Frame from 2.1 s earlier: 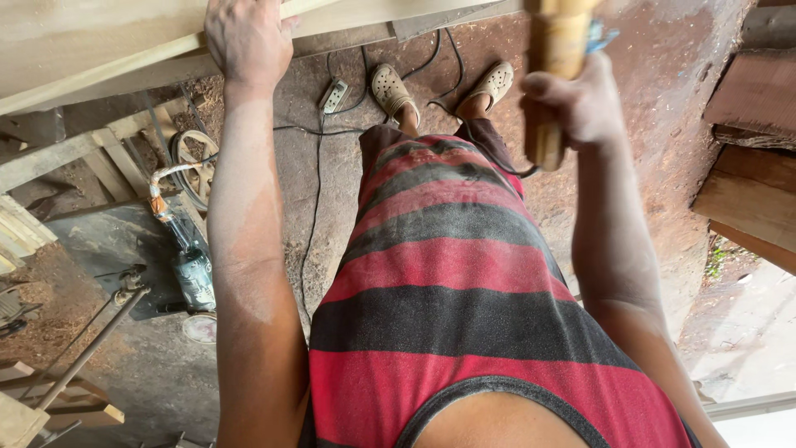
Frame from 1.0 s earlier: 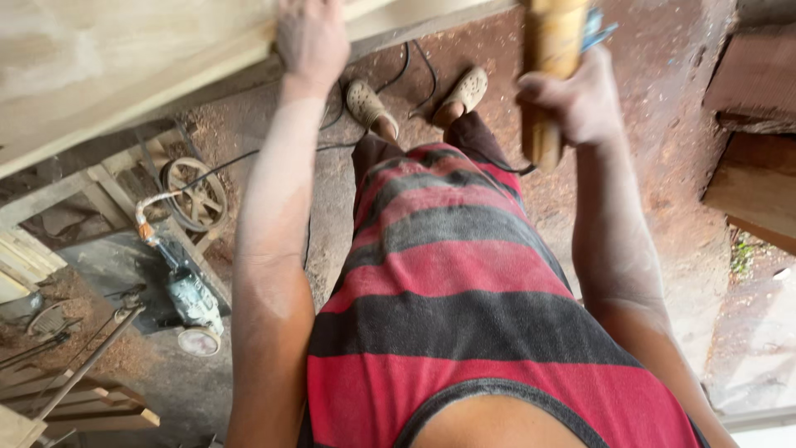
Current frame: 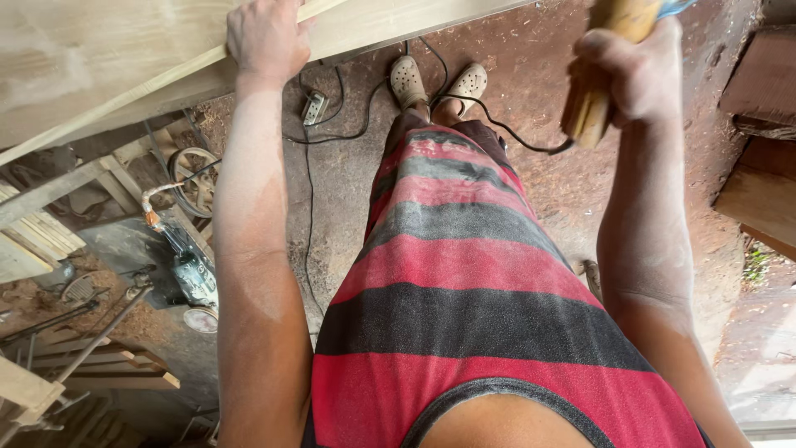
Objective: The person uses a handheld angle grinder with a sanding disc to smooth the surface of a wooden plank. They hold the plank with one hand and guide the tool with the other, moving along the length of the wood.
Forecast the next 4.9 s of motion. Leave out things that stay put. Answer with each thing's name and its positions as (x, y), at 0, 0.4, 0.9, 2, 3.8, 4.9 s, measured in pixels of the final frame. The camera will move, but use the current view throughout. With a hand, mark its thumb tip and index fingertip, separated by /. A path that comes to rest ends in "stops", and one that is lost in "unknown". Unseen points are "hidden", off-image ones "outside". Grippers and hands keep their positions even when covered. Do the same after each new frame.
yellow angle grinder with sanding disc: (618, 31) (450, 62) (659, 28) (610, 22) (668, 68) outside
long pale wooden plank: (205, 37) (218, 23) outside (289, 12) hidden outside
left hand: (311, 18)/(298, 5) (321, 15)/outside (291, 23)/(278, 16) (353, 20)/(335, 13) unknown
right hand: (587, 50)/(591, 28) (445, 111)/(457, 76) (632, 49)/(632, 32) (576, 60)/(586, 45) (620, 128)/(626, 88) outside

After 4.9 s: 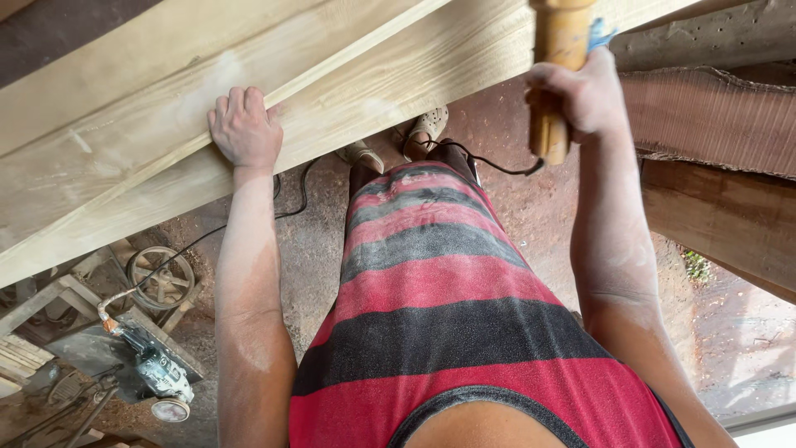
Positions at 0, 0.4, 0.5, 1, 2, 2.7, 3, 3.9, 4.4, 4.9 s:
yellow angle grinder with sanding disc: (560, 44) (651, 10) (601, 26) (669, 6) (465, 55) (414, 49) (539, 18) (723, 5) outside (691, 10)
long pale wooden plank: (236, 93) (226, 94) (223, 95) (222, 92) (197, 88) (149, 108) (156, 90) (336, 34) (355, 22) (360, 18)
left hand: (278, 106)/(258, 104) (278, 106)/(259, 103) (278, 106)/(257, 104) (279, 101)/(256, 98) (314, 45)/(288, 30) (252, 77)/(226, 73) (255, 71)/(227, 66) (393, 42)/(376, 21) (410, 39)/(397, 16) (411, 37)/(400, 14)
right hand: (537, 73)/(540, 63) (619, 40)/(620, 23) (575, 67)/(582, 50) (646, 26)/(644, 10) (448, 104)/(455, 90) (410, 97)/(417, 84) (518, 65)/(519, 48) (743, 35)/(684, 27) (736, 27)/(676, 23) (724, 35)/(662, 33)

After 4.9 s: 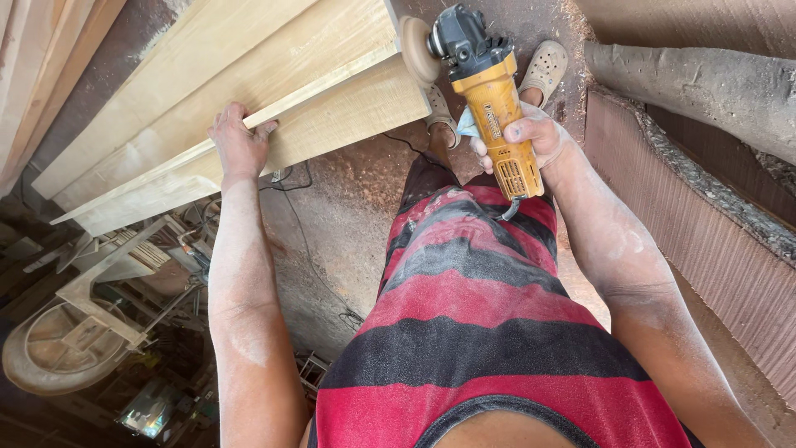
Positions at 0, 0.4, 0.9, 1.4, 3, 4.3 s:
yellow angle grinder with sanding disc: (489, 97) (483, 89) (480, 111) (475, 143) (434, 182) (390, 202)
long pale wooden plank: (209, 142) (200, 143) (205, 149) (220, 124) (247, 95) (228, 131)
left hand: (274, 126)/(250, 119) (270, 125)/(246, 125) (267, 127)/(243, 124) (262, 136)/(212, 100) (234, 154)/(189, 126) (225, 136)/(198, 97)
right hand: (513, 132)/(474, 116) (509, 132)/(468, 121) (507, 143)/(464, 129) (476, 187)/(456, 156) (430, 192)/(428, 167) (374, 222)/(385, 192)

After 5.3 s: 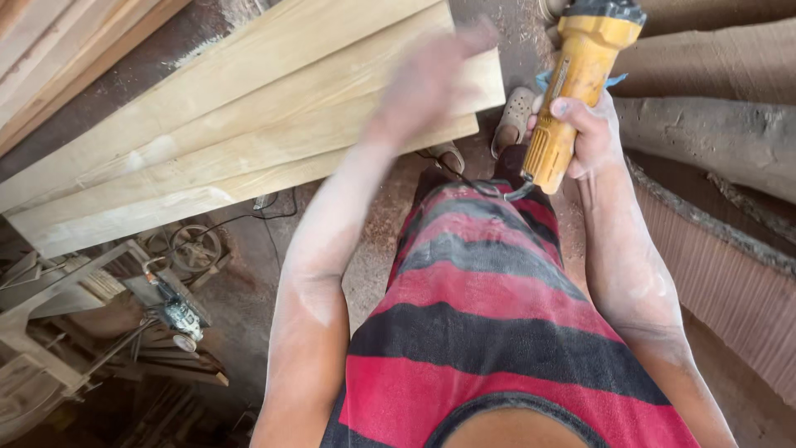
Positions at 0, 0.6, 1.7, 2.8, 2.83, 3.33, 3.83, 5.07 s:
yellow angle grinder with sanding disc: (582, 72) (677, 3) outside (626, 69) (601, 81) (273, 149) (354, 98) (384, 98)
long pale wooden plank: (211, 85) (265, 69) (279, 55) (236, 103) (236, 113) (229, 97) (242, 98) hidden
left hand: (462, 69)/(478, 40) outside outside (299, 67)/(283, 48) (290, 81)/(272, 63) (237, 109)/(216, 107) (240, 109)/(222, 107) unknown
right hand: (559, 106)/(553, 78) (668, 50)/(632, 28) (686, 13)/(621, 1) (609, 129)/(589, 87) (578, 139)/(565, 96) (283, 191)/(292, 167) (346, 135)/(361, 123) (381, 141)/(387, 120)

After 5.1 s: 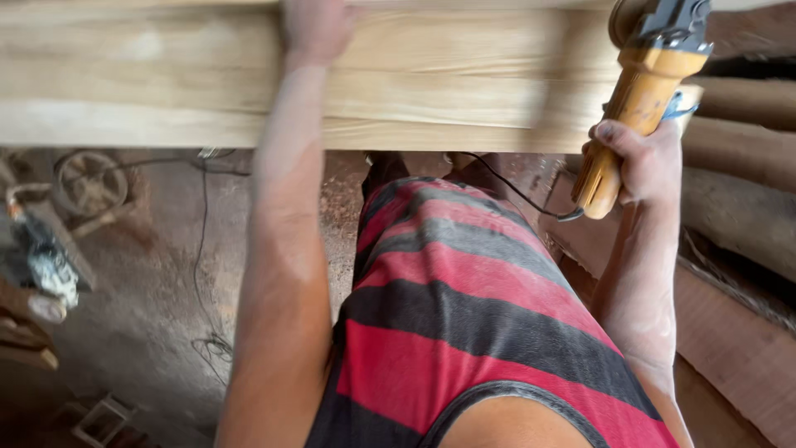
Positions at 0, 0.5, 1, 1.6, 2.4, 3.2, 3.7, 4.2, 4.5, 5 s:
yellow angle grinder with sanding disc: (643, 97) (538, 100) (471, 94) (457, 110) (623, 133) (747, 174) (586, 110) (510, 87) (625, 118) outside
long pale wooden plank: hidden (303, 11) (222, 22) (241, 6) (310, 2) outside (265, 22) (302, 10) (325, 2) outside
right hand: (605, 131)/(608, 116) (507, 146)/(518, 122) (447, 139)/(459, 122) (438, 157)/(451, 134) (596, 151)/(602, 141) (743, 164)/(743, 151) (559, 131)/(562, 120) (490, 120)/(497, 111) (598, 131)/(599, 128) (783, 147)/(783, 138)

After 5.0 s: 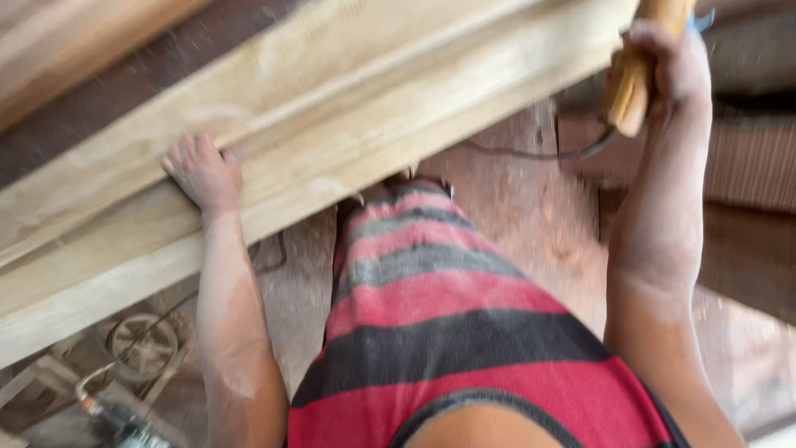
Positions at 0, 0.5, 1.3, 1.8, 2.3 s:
yellow angle grinder with sanding disc: (659, 22) outside (447, 91) (406, 167) (370, 173)
long pale wooden plank: (180, 131) (152, 139) (231, 106) (210, 148) (188, 190)
left hand: (233, 148)/(212, 145) (237, 131)/(200, 118) (285, 117)/(259, 110) unknown
right hand: (634, 38)/(636, 26) (587, 50)/(581, 34) (461, 142)/(451, 108) (418, 216)/(412, 186) (374, 216)/(377, 196)

